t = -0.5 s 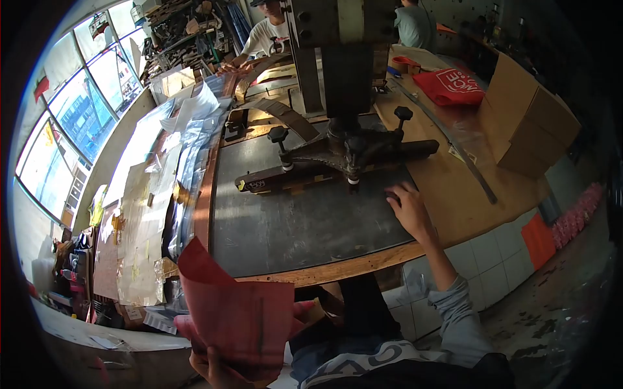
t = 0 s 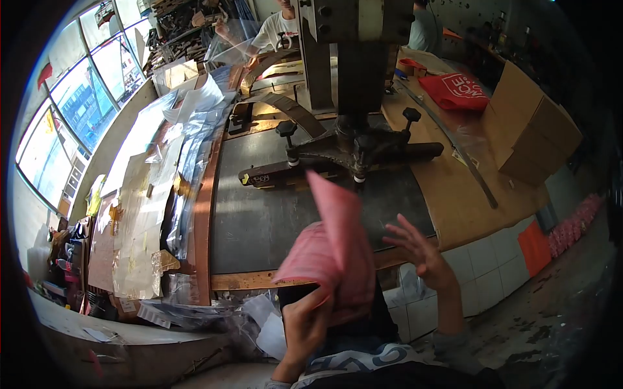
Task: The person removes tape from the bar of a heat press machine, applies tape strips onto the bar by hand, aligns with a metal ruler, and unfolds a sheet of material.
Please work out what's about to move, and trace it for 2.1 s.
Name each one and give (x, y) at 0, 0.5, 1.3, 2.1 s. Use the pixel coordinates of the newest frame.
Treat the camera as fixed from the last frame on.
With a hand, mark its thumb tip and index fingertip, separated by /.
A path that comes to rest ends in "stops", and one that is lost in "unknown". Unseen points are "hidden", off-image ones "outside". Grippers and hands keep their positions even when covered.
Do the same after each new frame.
red stained sheet of material: (331, 255) (334, 260) (362, 250) (355, 247)
left hand: (327, 301)/(327, 291) (273, 291)/(267, 271) (246, 272)/(230, 259) (258, 241)/(246, 227)
right hand: (421, 267)/(400, 218) (400, 251)/(407, 244) (450, 243)/(454, 224) (440, 197)/(439, 200)

